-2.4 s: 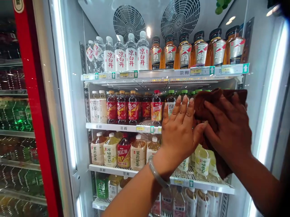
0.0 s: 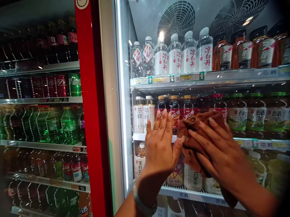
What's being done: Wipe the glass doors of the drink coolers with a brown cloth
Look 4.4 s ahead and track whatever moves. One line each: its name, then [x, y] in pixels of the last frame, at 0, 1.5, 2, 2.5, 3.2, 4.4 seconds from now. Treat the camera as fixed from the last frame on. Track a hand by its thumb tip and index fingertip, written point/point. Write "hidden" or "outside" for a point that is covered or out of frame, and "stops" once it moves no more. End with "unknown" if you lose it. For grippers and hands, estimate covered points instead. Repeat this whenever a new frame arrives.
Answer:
brown cloth: [204, 145] [157, 117] [181, 95] [197, 87] [194, 89] [218, 89]
left hand: [181, 137]/[172, 113] [141, 107]/[135, 87] [166, 83]/[157, 66] [168, 80]/[162, 61] [174, 87]/[168, 66] [178, 90]/[174, 66]
right hand: [194, 145]/[188, 129] [144, 117]/[135, 102] [164, 93]/[157, 78] [181, 87]/[174, 69] [181, 90]/[173, 72] [202, 91]/[191, 74]

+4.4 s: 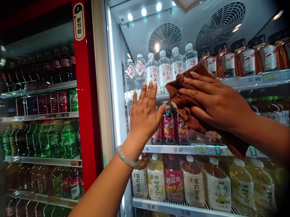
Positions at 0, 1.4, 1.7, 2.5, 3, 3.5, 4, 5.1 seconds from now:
brown cloth: [199, 104] [236, 101] [234, 97] [243, 87] [256, 83] [272, 82] outside outside
left hand: [164, 105]/[158, 84] [197, 93]/[197, 71] [198, 97]/[199, 73] [200, 97]/[202, 73] [200, 97]/[205, 72] [222, 92]/[233, 67] [245, 81]/[256, 57] [253, 87]/[269, 62]
right hand: [187, 105]/[173, 90] [216, 104]/[205, 86] [218, 102]/[208, 83] [229, 94]/[217, 78] [239, 92]/[228, 74] [255, 89]/[243, 72] [274, 80]/[266, 60] outside/[287, 73]

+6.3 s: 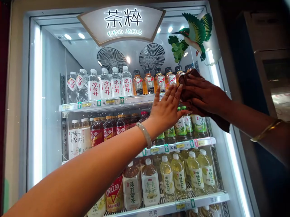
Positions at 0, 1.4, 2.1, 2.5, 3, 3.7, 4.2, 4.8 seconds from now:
brown cloth: [198, 95] [217, 104] [211, 135] [203, 138] [195, 139] [195, 160] [181, 163] [159, 171]
left hand: [189, 110]/[181, 87] [209, 130]/[201, 104] [206, 140]/[194, 115] [204, 146]/[189, 122] [196, 155]/[180, 128] [184, 160]/[167, 135] [174, 165]/[157, 137] [150, 180]/[135, 152]
right hand: [188, 101]/[180, 90] [209, 109]/[202, 96] [200, 138]/[194, 123] [196, 138]/[193, 122] [189, 139]/[183, 125] [188, 164]/[179, 153] [175, 165]/[166, 152] [153, 169]/[149, 153]

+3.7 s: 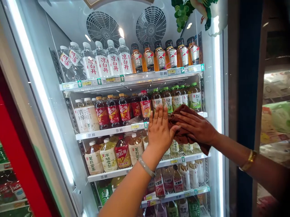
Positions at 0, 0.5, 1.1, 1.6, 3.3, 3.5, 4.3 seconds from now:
brown cloth: [187, 125] [176, 128] [158, 133] [135, 138] [44, 156] [40, 164] [50, 174]
glass cooler door with silver frame: [143, 131] [143, 131] [143, 131] [143, 131] [143, 131] [143, 131] [131, 144]
left hand: [178, 125]/[165, 106] [170, 128]/[156, 108] [151, 139]/[138, 120] [131, 145]/[116, 127] [41, 184]/[38, 164] [39, 185]/[43, 165] [50, 180]/[40, 164]
right hand: [181, 129]/[174, 121] [170, 130]/[164, 121] [153, 134]/[150, 121] [131, 141]/[128, 128] [39, 171]/[33, 159] [32, 181]/[29, 168] [44, 184]/[42, 172]

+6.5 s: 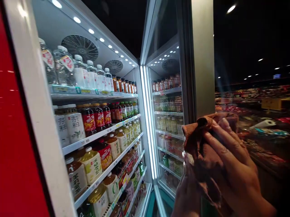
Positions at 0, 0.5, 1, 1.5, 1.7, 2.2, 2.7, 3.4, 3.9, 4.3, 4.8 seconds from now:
brown cloth: [208, 148] [228, 133] [222, 121] [204, 111] [207, 108] [213, 106] [210, 88] [210, 80] [209, 63] [216, 42] [198, 53]
glass cooler door with silver frame: [174, 124] [192, 119] [183, 119] [171, 112] [171, 111] [174, 113] [174, 108] [177, 107] [181, 107] [184, 108] [184, 107]
left hand: [222, 191]/[209, 163] [259, 194]/[239, 158] [198, 141]/[200, 119] [194, 128]/[193, 106] [197, 127]/[194, 105] [204, 122]/[202, 100] [210, 95]/[205, 78] [203, 73]/[202, 60] [197, 60]/[197, 47] [190, 59]/[188, 49] [182, 64]/[180, 55]
right hand: [210, 159]/[208, 137] [226, 145]/[217, 129] [219, 132]/[208, 116] [196, 116]/[196, 106] [195, 114]/[196, 103] [205, 106]/[200, 98] [204, 89]/[204, 76] [202, 80]/[198, 76] [200, 66]/[197, 58] [200, 49]/[201, 37] [187, 58]/[186, 48]

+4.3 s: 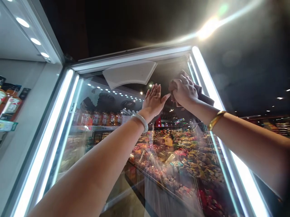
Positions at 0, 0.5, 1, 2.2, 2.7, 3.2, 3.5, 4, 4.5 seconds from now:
brown cloth: [186, 90] [172, 92] [161, 95] [138, 106] [128, 111] [123, 111] [115, 106] [107, 114] [99, 123]
glass cooler door with silver frame: [140, 160] [138, 158] [137, 162] [129, 155] [125, 157] [122, 160] [119, 165] [115, 162] [113, 168]
left hand: [168, 94]/[160, 85] [158, 95]/[151, 87] [146, 99]/[142, 90] [128, 103]/[126, 93] [118, 106]/[116, 97] [107, 109]/[109, 99] [101, 113]/[103, 102] [91, 117]/[94, 106] [82, 125]/[85, 114]
right hand: [173, 90]/[171, 81] [160, 93]/[158, 83] [147, 99]/[146, 88] [129, 108]/[124, 98] [118, 112]/[114, 103] [111, 113]/[108, 102] [102, 108]/[102, 99] [92, 116]/[91, 106] [85, 128]/[83, 120]

